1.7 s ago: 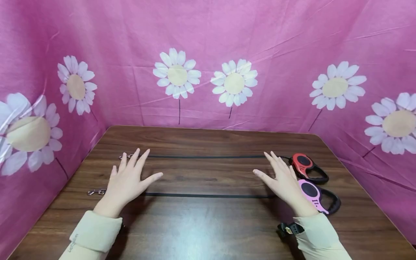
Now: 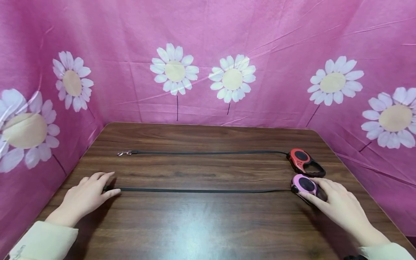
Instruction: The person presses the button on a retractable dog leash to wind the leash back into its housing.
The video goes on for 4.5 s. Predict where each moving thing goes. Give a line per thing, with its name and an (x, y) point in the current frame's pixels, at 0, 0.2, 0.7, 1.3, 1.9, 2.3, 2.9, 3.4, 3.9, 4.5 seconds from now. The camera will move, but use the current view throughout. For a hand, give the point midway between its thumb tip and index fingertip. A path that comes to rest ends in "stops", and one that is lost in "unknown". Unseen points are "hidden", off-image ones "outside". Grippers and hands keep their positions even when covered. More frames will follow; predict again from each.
pink retractable dog leash: (306, 186) (306, 186) (306, 186) (307, 187) (306, 187) (309, 189) (312, 184) (313, 180) (306, 181) (304, 181)
left hand: (119, 183) (118, 185) (115, 188) (99, 194) (99, 188) (98, 183) (96, 175) (93, 175) (102, 173) (105, 173)
right hand: (313, 188) (316, 192) (316, 201) (320, 206) (319, 209) (320, 211) (324, 207) (325, 203) (321, 204) (319, 203)

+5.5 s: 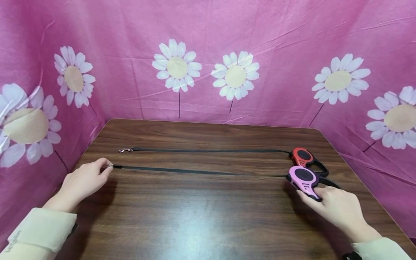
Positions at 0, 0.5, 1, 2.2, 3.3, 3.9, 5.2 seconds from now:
pink retractable dog leash: (305, 180) (301, 180) (300, 180) (296, 183) (292, 181) (288, 181) (282, 176)
left hand: (113, 169) (114, 170) (115, 172) (119, 176) (127, 175) (132, 175) (140, 173)
right hand: (318, 201) (315, 202) (313, 201) (309, 203) (306, 201) (303, 201) (294, 199)

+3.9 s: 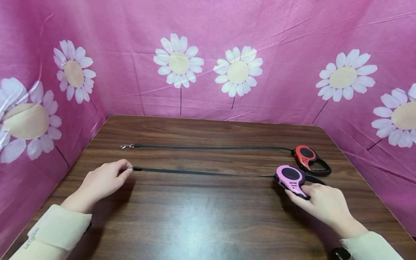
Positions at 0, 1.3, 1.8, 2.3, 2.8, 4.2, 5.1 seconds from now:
pink retractable dog leash: (291, 179) (285, 175) (275, 173) (268, 174) (267, 174) (259, 173) (254, 173)
left hand: (133, 172) (141, 170) (143, 170) (146, 172) (148, 171) (164, 172) (174, 172)
right hand: (305, 200) (296, 198) (286, 199) (280, 203) (278, 202) (271, 200) (267, 200)

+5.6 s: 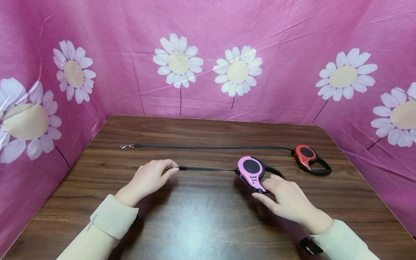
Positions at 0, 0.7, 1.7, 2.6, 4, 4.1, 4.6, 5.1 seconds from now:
pink retractable dog leash: (252, 172) (249, 172) (240, 173) (234, 172) (226, 173) stops
left hand: (181, 171) (185, 172) (193, 174) (199, 175) (205, 174) (206, 173) (207, 176) (206, 177)
right hand: (264, 199) (262, 199) (254, 199) (247, 198) (241, 199) stops

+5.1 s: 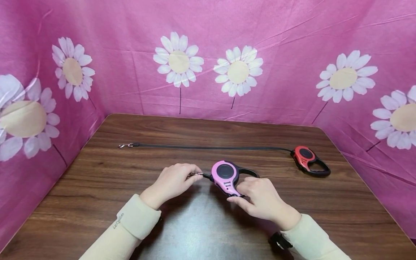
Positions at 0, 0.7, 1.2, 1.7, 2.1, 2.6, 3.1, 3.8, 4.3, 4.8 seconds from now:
pink retractable dog leash: (226, 176) (228, 175) (230, 176) (231, 178) (230, 180) (229, 182) (228, 183) (228, 186) stops
left hand: (206, 177) (207, 176) (208, 178) (205, 183) (203, 185) (201, 187) (200, 189) (199, 189) (198, 190) (194, 180)
right hand: (242, 203) (243, 200) (245, 199) (245, 201) (245, 202) (244, 204) (242, 208) (242, 209) (242, 206) (252, 188)

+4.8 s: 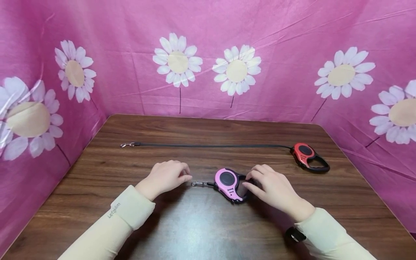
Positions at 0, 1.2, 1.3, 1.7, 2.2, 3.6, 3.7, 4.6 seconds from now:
left hand: (194, 178) (163, 161) (159, 159) (143, 154) (138, 150) (136, 149) (136, 148) (133, 153)
right hand: (251, 184) (294, 161) (298, 161) (308, 160) (315, 161) (312, 169) stops

